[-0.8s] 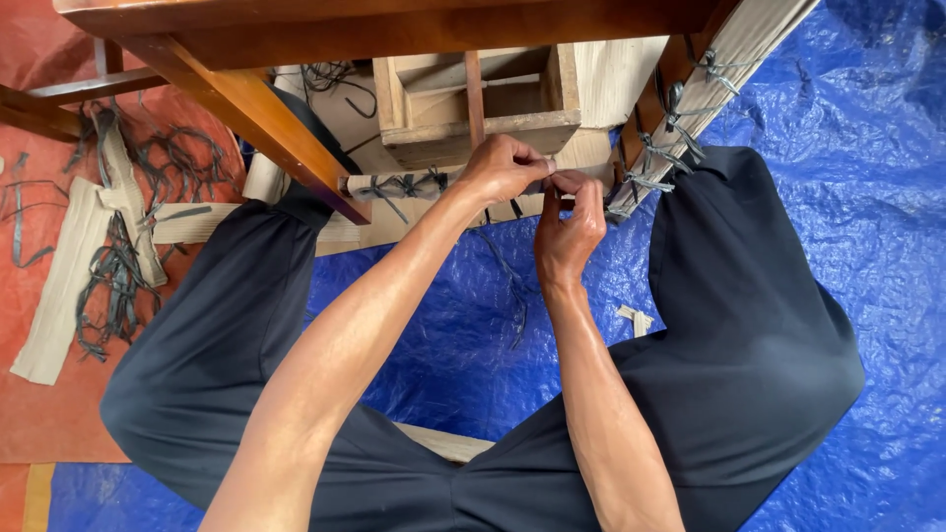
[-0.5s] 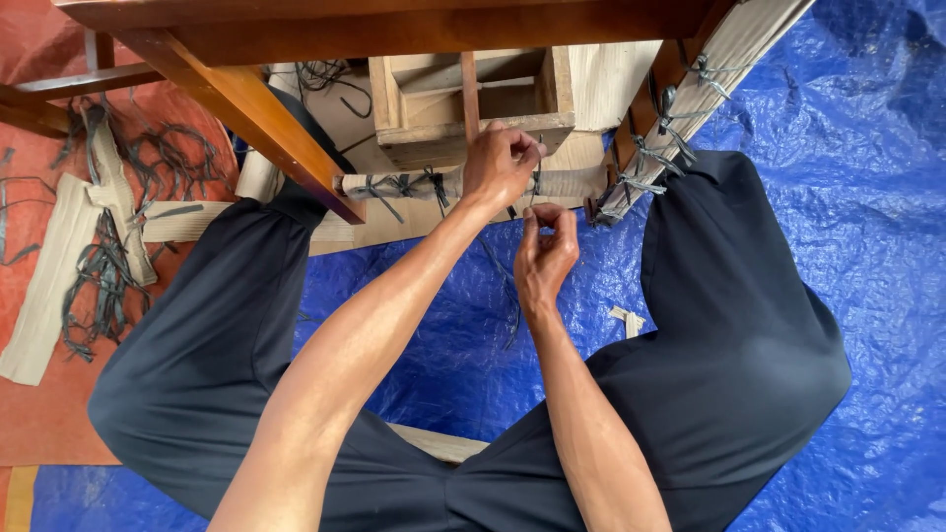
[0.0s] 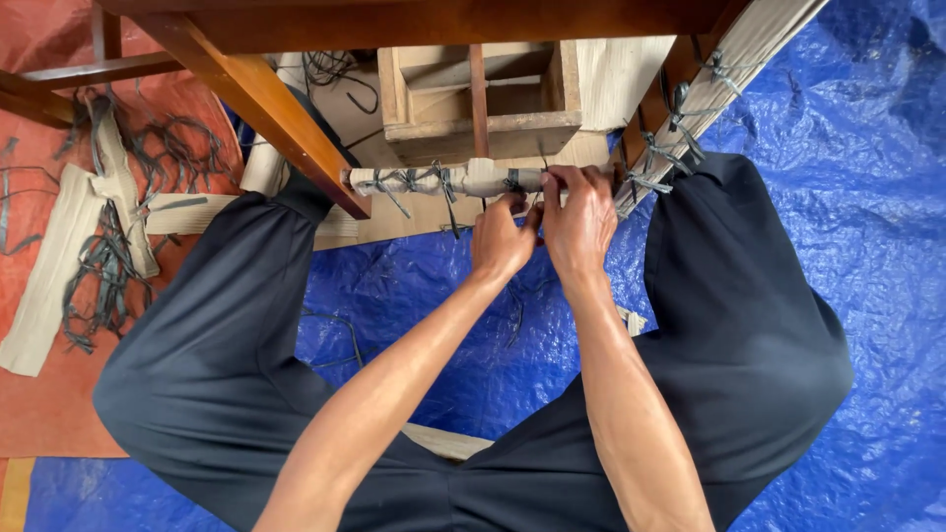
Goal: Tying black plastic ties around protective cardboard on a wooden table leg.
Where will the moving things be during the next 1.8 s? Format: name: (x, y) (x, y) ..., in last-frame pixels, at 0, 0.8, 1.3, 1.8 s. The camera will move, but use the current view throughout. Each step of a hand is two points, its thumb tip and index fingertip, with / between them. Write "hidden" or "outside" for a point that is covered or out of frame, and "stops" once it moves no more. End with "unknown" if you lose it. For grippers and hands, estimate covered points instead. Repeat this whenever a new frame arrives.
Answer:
left hand: (545, 210)/(536, 204) (530, 202)/(542, 210) (538, 193)/(534, 208) (550, 176)/(553, 174)

